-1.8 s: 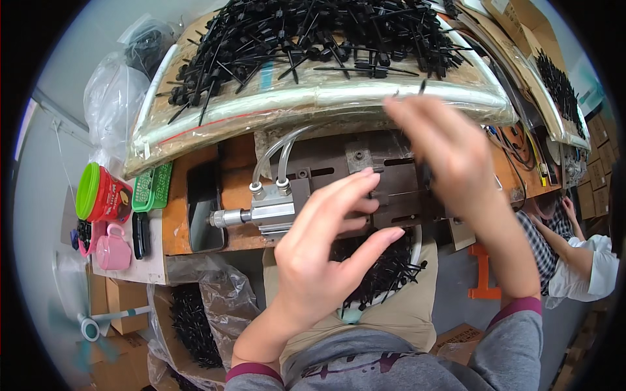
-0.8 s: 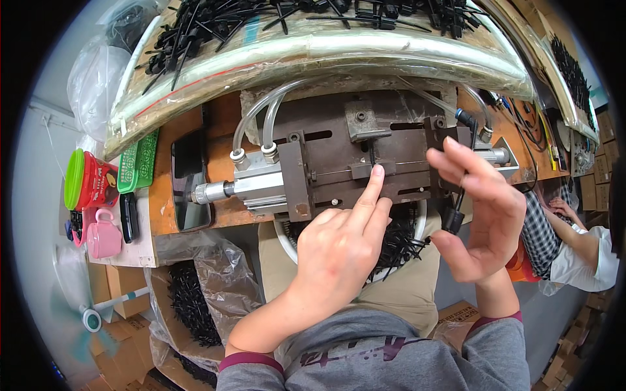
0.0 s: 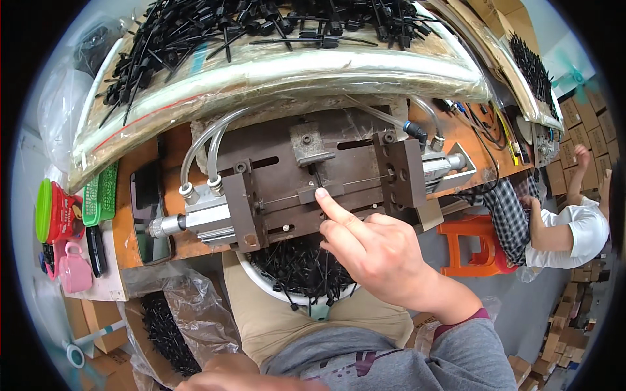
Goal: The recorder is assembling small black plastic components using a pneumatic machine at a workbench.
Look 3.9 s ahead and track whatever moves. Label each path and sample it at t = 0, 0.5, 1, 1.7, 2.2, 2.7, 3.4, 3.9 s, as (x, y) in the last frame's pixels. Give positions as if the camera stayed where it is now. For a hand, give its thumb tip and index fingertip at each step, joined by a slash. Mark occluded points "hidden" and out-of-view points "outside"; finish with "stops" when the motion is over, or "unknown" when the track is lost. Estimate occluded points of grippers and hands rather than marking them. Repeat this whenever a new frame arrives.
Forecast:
white round plastic basket: (303, 256) (303, 256) (303, 256) (303, 256) (303, 256) (346, 254) (320, 238) (320, 244)
batch of black plastic parts: (303, 266) (303, 266) (303, 266) (303, 266) (303, 266) (336, 252) (313, 235) (312, 243)
right hand: (336, 247)/(337, 234) (341, 246)/(340, 237) (355, 292)/(358, 264) (311, 268)/(321, 221) (343, 284)/(346, 241) (367, 246)/(378, 233) (353, 216)/(355, 217) (353, 199)/(359, 192)

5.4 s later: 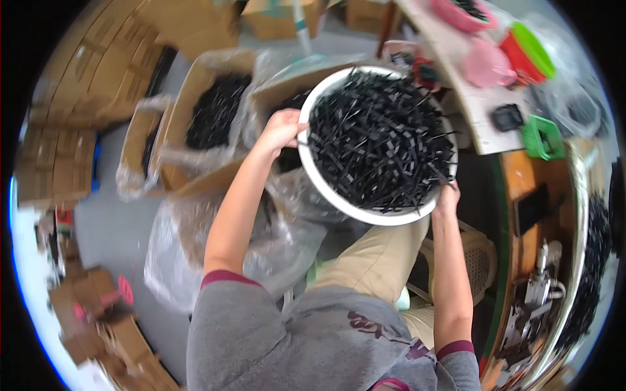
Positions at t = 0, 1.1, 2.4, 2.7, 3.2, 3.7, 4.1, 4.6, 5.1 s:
white round plastic basket: (378, 145) (339, 183) (338, 187) (335, 188) (336, 190) (294, 209) (301, 217) (310, 162) (325, 113)
batch of black plastic parts: (379, 142) (339, 178) (338, 183) (336, 185) (336, 186) (292, 205) (299, 214) (308, 158) (324, 109)
clear plastic box liner: (225, 244) (215, 251) (199, 225) (202, 226) (206, 227) (193, 250) (195, 249) (219, 240) (228, 238)
left hand: (308, 124)/(308, 117) (222, 256)/(221, 254) (227, 162)/(220, 147) (266, 148)/(261, 142) (285, 226)/(274, 211) (303, 280)/(294, 256) (207, 242)/(207, 239) (201, 205)/(203, 204) (189, 232)/(190, 229)
right hand: (439, 177)/(441, 168) (408, 208)/(405, 198) (410, 217)/(408, 209) (409, 216)/(407, 208) (407, 227)/(404, 210) (384, 227)/(378, 215) (376, 236)/(373, 220) (376, 183)/(377, 170) (373, 128)/(378, 127)

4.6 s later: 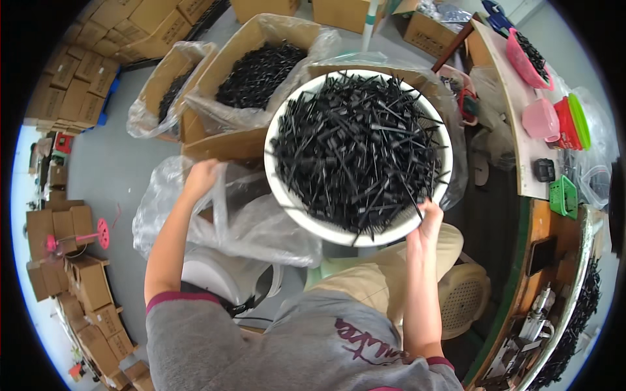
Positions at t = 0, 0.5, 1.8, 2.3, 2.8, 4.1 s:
white round plastic basket: (359, 158) (381, 114) stops
batch of black plastic parts: (359, 153) (382, 109) stops
clear plastic box liner: (225, 210) (232, 213) (242, 194) (246, 181) (237, 192) (253, 201)
left hand: (216, 166)/(217, 165) (192, 191)/(194, 188) (240, 204)/(244, 184) (233, 128)/(226, 112) (245, 193)/(245, 174) (262, 136)/(267, 144)
right hand: (418, 203)/(422, 190) (424, 146)/(429, 147) (307, 192)/(301, 166) (320, 193)/(318, 174) (307, 196)/(311, 169) (305, 218)/(311, 209)

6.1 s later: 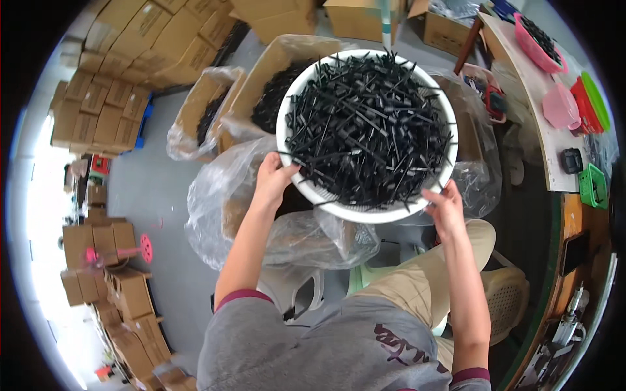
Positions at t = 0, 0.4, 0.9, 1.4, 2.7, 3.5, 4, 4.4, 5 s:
white round plastic basket: (367, 137) (272, 239) (284, 224) (246, 209) (486, 310) (477, 314) (491, 331) stops
batch of black plastic parts: (368, 132) (273, 233) (298, 182) (311, 200) stops
left hand: (294, 167)/(288, 156) (218, 263)/(220, 256) (279, 203)/(259, 199) (254, 146)/(231, 132) (455, 303)/(461, 307) (441, 321)/(446, 328) unknown
right hand: (422, 190)/(431, 179) (317, 258)/(325, 249) (334, 209)/(338, 211) (470, 314)/(467, 313) (426, 386)/outside outside unknown

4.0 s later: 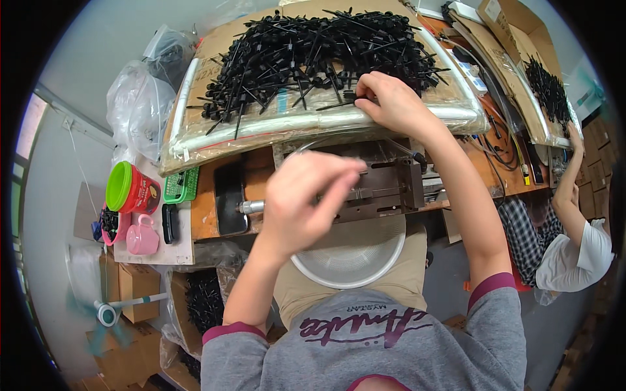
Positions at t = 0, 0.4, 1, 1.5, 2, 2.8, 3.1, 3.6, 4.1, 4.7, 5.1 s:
black plastic stem part: hidden (355, 93) (355, 195) (356, 194) (362, 212) (371, 241) stops
black plastic stem part: (348, 97) (362, 103) (397, 132) (394, 189) (384, 206) (369, 230) (362, 192) (360, 189) (363, 242) hidden hidden
black plastic stem part: hidden hidden hidden hidden hidden hidden hidden (357, 86) (348, 86) (355, 198) (359, 190)
black plastic stem part: hidden hidden hidden hidden hidden hidden hidden hidden (427, 71) (370, 82) (393, 140)
left hand: (350, 180)/(355, 171) (349, 91)/(351, 84) (359, 227)/(358, 212) (361, 231)/(358, 224) (380, 232)/(371, 229) (348, 295)/(354, 283) (332, 212)/(332, 200) (355, 85)/(348, 71) (345, 90)/(340, 76) (359, 236)/(360, 222) (360, 231)/(360, 218)
right hand: (358, 100)/(362, 93) (370, 112)/(368, 102) (388, 143)/(391, 119) (387, 200)/(391, 182) (403, 206)/(406, 188) (370, 239)/(369, 229) (372, 224)/(369, 217) (369, 230)/(369, 222) (425, 75)/(416, 53) (373, 84)/(371, 70) (403, 143)/(400, 117)

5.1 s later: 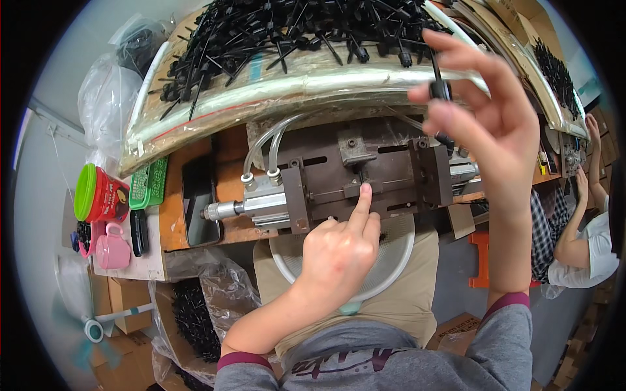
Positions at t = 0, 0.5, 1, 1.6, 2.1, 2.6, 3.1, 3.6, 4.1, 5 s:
black plastic stem part: (364, 182) (357, 225) (347, 270) (347, 270) (347, 270) (347, 270) (347, 270) hidden hidden hidden
black plastic stem part: (439, 86) (363, 209) (346, 268) (346, 268) (346, 268) (346, 268) (346, 268) hidden hidden hidden
black plastic stem part: hidden (406, 45) (378, 52) (363, 192) (362, 181) (368, 202) hidden hidden hidden hidden
black plastic stem part: hidden hidden hidden (379, 44) (341, 62) (413, 165) (365, 192) hidden hidden hidden
black plastic stem part: hidden hidden hidden hidden hidden hidden (375, 53) (369, 185) (361, 179) hidden
black plastic stem part: hidden hidden hidden hidden hidden hidden hidden (386, 46) (405, 119) hidden
left hand: (365, 236)/(365, 221) (403, 51)/(393, 40) (380, 69)/(367, 54) (368, 247)/(367, 231) (370, 237)/(370, 220) (361, 98)/(360, 76) (364, 56)/(350, 45) (369, 242)/(371, 223) (374, 232)/(373, 213) (368, 237)/(368, 220)
right hand: (439, 105)/(431, 68) (387, 242)/(383, 229) (393, 203)/(394, 178) (386, 47)/(382, 29) (354, 65)/(361, 55) (407, 193)/(410, 166) (375, 237)/(376, 224) (392, 48)/(388, 39) (409, 87)/(407, 96) (368, 68)/(365, 46)

